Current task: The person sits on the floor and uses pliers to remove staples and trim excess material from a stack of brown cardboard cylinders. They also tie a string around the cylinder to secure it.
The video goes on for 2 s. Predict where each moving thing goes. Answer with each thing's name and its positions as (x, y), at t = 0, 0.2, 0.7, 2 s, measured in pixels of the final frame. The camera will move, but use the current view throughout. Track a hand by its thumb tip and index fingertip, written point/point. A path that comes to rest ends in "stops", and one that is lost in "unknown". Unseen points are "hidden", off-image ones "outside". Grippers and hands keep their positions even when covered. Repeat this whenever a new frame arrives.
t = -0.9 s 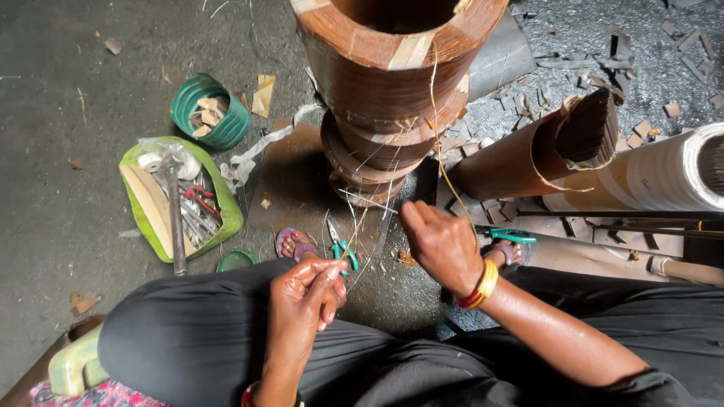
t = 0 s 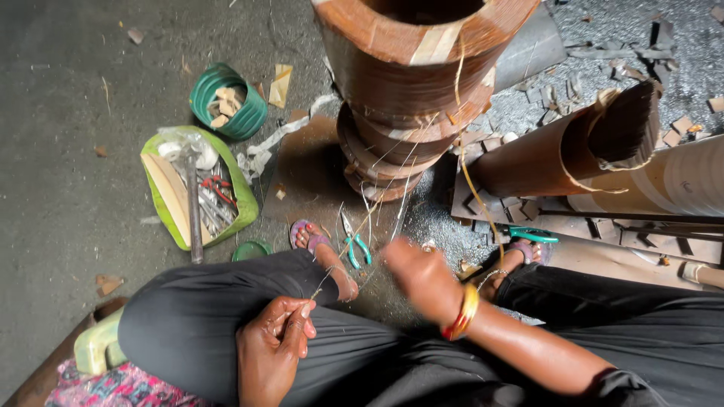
thin paper-wrapped wire: (364, 222) (358, 218) (350, 217) (367, 205)
left hand: (309, 309)/(315, 306) (304, 312)/(310, 308) (290, 317)/(295, 315) (318, 302)/(331, 318)
right hand: (395, 263)/(388, 257) (399, 255)/(388, 246) (391, 258)/(386, 251) (502, 232)/(503, 225)

